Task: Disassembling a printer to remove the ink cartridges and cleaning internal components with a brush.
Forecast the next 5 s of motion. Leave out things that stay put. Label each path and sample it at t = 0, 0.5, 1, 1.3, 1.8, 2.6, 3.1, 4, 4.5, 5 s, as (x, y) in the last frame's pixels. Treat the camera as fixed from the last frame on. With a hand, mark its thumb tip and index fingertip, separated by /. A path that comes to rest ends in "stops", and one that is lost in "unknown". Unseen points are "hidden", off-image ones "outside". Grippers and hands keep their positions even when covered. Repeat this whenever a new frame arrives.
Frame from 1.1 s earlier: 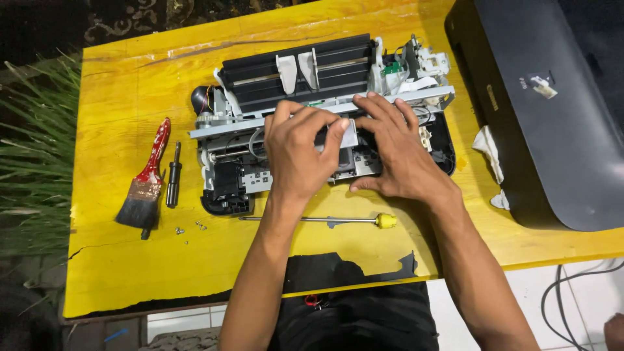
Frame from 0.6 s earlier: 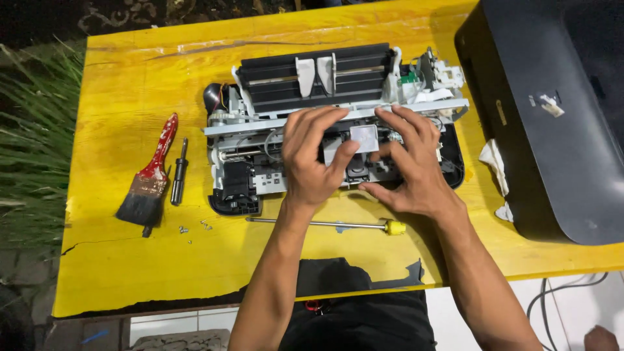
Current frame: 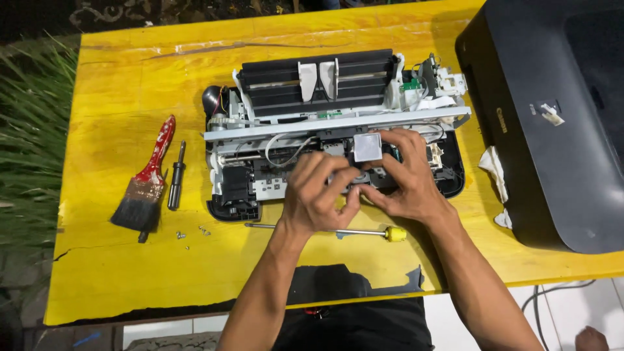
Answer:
left hand: (354, 189)/(355, 180) (344, 192)/(351, 170) (344, 181)/(349, 159) (345, 175)/(350, 152) (347, 175)/(353, 155) (346, 175)/(351, 153) (343, 177)/(350, 147) (348, 167)/(351, 161) (353, 176)/(356, 171) (342, 183)/(346, 174)
right hand: (359, 186)/(367, 170) (365, 189)/(371, 164) (363, 181)/(366, 152) (360, 175)/(368, 148) (361, 168)/(364, 163) (357, 164)/(359, 161) (360, 168)/(360, 165) (358, 167)/(361, 155) (360, 174)/(363, 169) (375, 209)/(381, 151)

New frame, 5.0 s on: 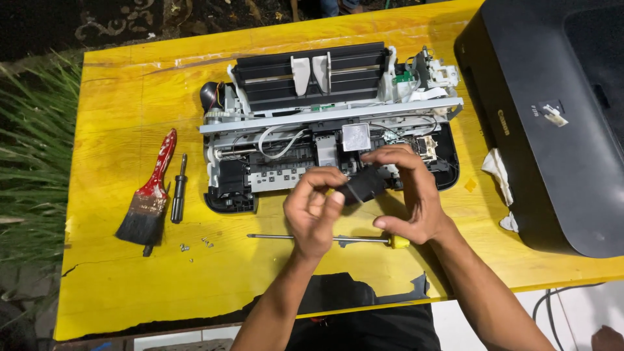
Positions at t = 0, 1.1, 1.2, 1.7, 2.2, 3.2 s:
black ink cartridge: (363, 185) (366, 185) (366, 185) (332, 181) (194, 234) (151, 249)
left hand: (337, 195)/(342, 185) (334, 187)/(341, 175) (335, 186)/(341, 173) (329, 191)/(330, 160) (201, 242)/(208, 207) (167, 254)/(170, 230)
right hand: (371, 220)/(375, 161) (369, 197)/(375, 172) (369, 196)/(375, 171) (349, 205)/(361, 165) (186, 196)/(186, 191) (138, 206)/(170, 195)

